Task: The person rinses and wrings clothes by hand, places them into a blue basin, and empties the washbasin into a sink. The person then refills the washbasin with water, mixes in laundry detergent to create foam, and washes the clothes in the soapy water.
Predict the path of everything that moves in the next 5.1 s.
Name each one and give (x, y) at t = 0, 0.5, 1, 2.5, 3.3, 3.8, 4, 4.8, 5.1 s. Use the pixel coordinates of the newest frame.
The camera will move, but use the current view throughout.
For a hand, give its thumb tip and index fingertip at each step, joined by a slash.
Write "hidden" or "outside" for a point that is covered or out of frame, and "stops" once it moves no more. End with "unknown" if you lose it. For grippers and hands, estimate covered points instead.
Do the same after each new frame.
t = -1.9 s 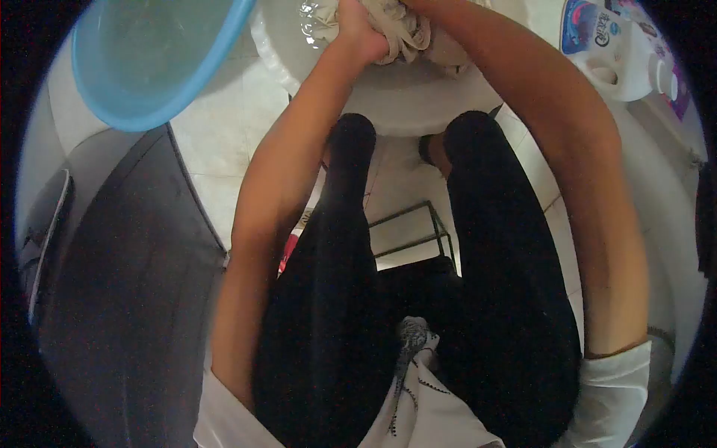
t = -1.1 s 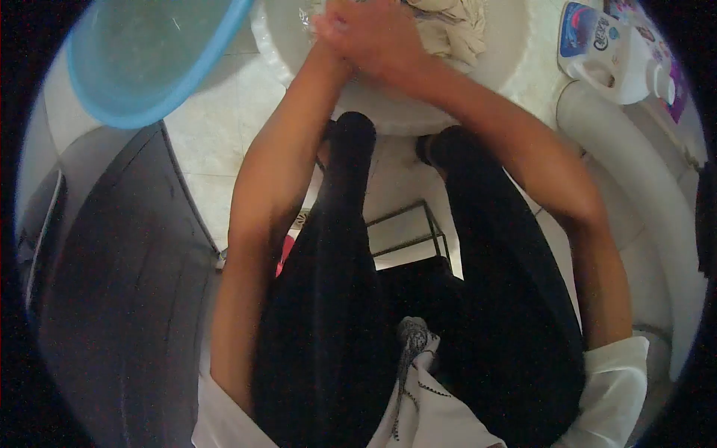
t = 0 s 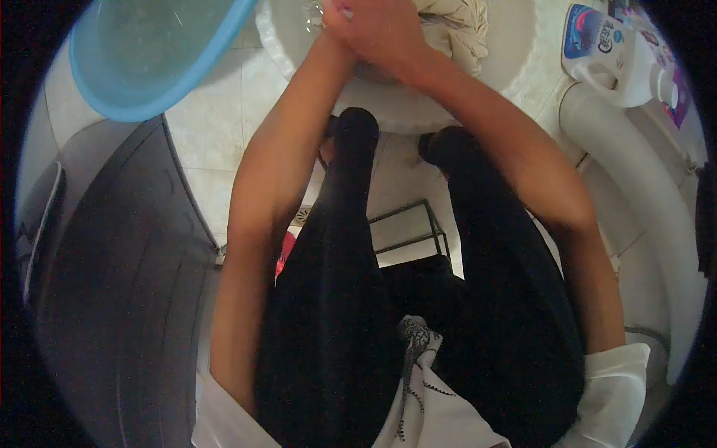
beige garment: (450, 29) (453, 27) (456, 26) (413, 31) (456, 4) (427, 21) (428, 9) outside outside

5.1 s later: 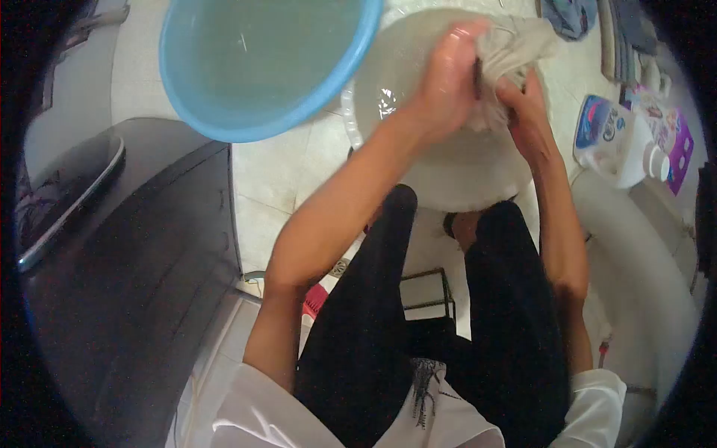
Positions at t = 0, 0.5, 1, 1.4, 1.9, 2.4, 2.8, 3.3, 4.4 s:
beige garment: (506, 65) (516, 65) (466, 82) (451, 82) (467, 79) (531, 51) (484, 95) (525, 81) (315, 20)
left hand: (472, 30)/(505, 38) (462, 49)/(462, 43) (438, 31)/(479, 52) (447, 46)/(480, 63) (436, 40)/(453, 48) (491, 19)/outside (470, 31)/(515, 79) (493, 41)/(519, 55) (301, 22)/(303, 16)
right hand: (493, 76)/(488, 58) (490, 74)/(515, 46) (435, 122)/(455, 60) (408, 108)/(441, 64) (465, 52)/(479, 46) (559, 49)/(529, 31) (493, 115)/(499, 93) (491, 76)/(508, 70) (513, 75)/(498, 19)

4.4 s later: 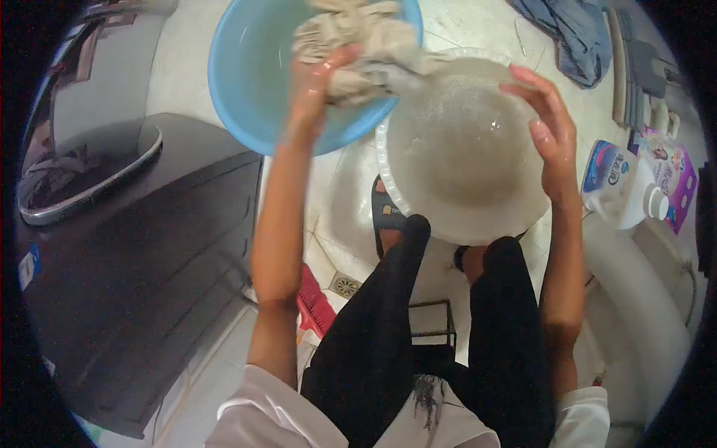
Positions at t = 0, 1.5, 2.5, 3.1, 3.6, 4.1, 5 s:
beige garment: (361, 50) (313, 50) stops
left hand: (353, 56)/(353, 48) (396, 142)/(391, 148) unknown
right hand: (527, 126)/(521, 72) (563, 130)/(550, 145) unknown

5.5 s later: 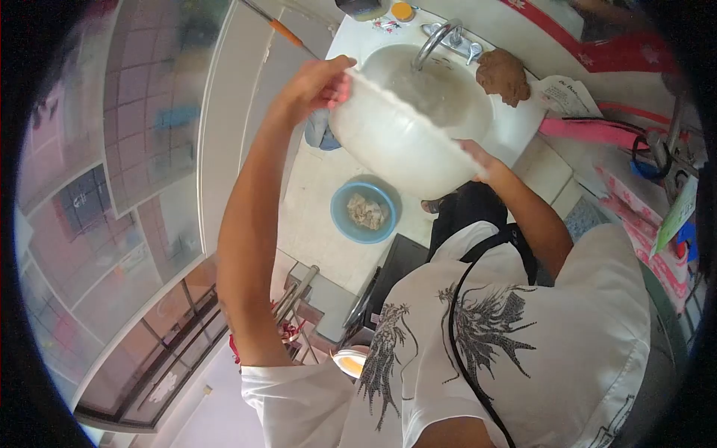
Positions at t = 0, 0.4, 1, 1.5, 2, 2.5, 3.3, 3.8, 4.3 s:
white scalloped washbasin: (403, 134) (422, 110) (409, 111) stops
left hand: (352, 61)/(347, 80) (375, 76)/(360, 57) (433, 31)/(435, 25) (386, 44)/(389, 50) (479, 194)/(477, 187) (520, 272)/(520, 254) (404, 176)/(398, 160) (362, 271)/(367, 274) (388, 201)/(382, 193)
right hand: (451, 138)/(436, 145) (491, 108)/(484, 113) (475, 111)/(474, 109) (399, 69)/(392, 74) (450, 97)/(451, 95) (448, 100)/(450, 99) (459, 105)/(457, 97) (347, 215)/(344, 211) (410, 122)/(422, 105)

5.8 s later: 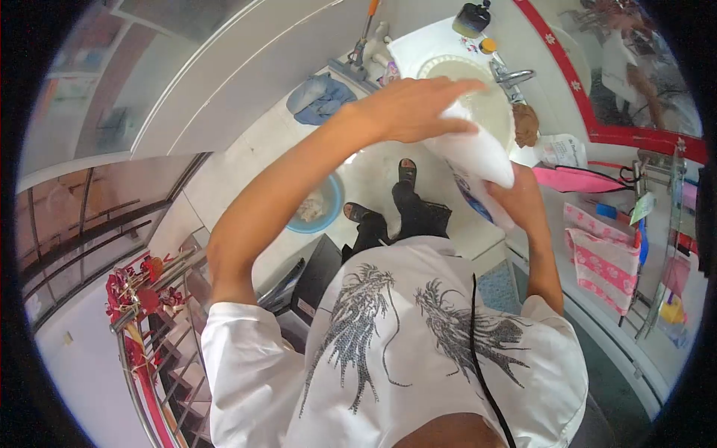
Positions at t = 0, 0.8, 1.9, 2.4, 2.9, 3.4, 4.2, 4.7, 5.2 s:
white laundry detergent bottle: (482, 166) (529, 159) (539, 164) (542, 160) (533, 146) (525, 146) (413, 174) (370, 167) (368, 184)
white bottle cap: (450, 108) (486, 123) (447, 95) (446, 101) (448, 90) (503, 99) (385, 145) (345, 150) (336, 179)
left hand: (460, 121)/(462, 91) (504, 123)/(502, 108) (448, 72)/(447, 105) (437, 79)/(441, 111) (438, 69)/(441, 97) (513, 98)/(488, 97) (361, 166)/(354, 152) (325, 167)/(312, 160) (339, 168)/(329, 166)
right hand: (487, 185)/(487, 169) (540, 174)/(539, 165) (541, 164)/(542, 155) (544, 158)/(547, 153) (543, 155)/(543, 151) (536, 165)/(533, 155) (424, 194)/(418, 181) (374, 186)/(374, 175) (379, 195)/(376, 182)

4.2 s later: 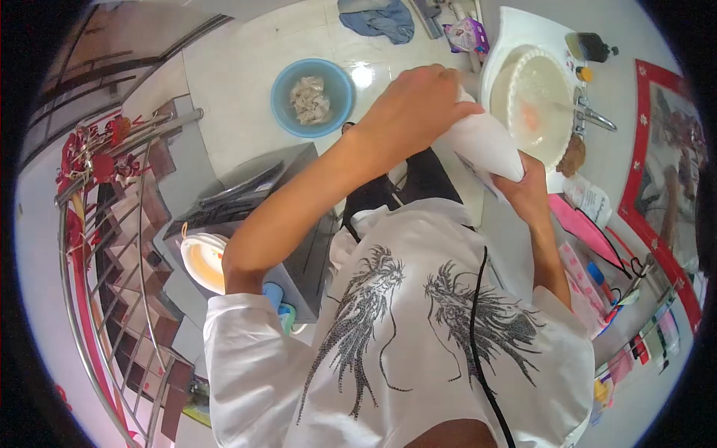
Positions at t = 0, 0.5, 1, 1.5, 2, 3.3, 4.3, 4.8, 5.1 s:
white laundry detergent bottle: (485, 143) (430, 107) (408, 122) (410, 121) (385, 98) (423, 47) hidden hidden hidden
white bottle cap: (459, 94) (407, 73) (379, 97) (383, 98) (378, 73) (424, 48) hidden hidden hidden
left hand: (465, 109)/(457, 87) (403, 81)/(386, 64) (414, 90)/(396, 81) (411, 106)/(407, 89) (410, 107)/(400, 115) (412, 89)/(410, 89) (507, 86)/(503, 72) stops
right hand: (493, 173)/(492, 155) (432, 130)/(435, 117) (424, 139)/(424, 123) (430, 142)/(434, 131) (400, 138)/(408, 114) (530, 151)/(533, 136) (510, 117)/(522, 101) (510, 122)/(523, 103) (516, 118)/(528, 100)

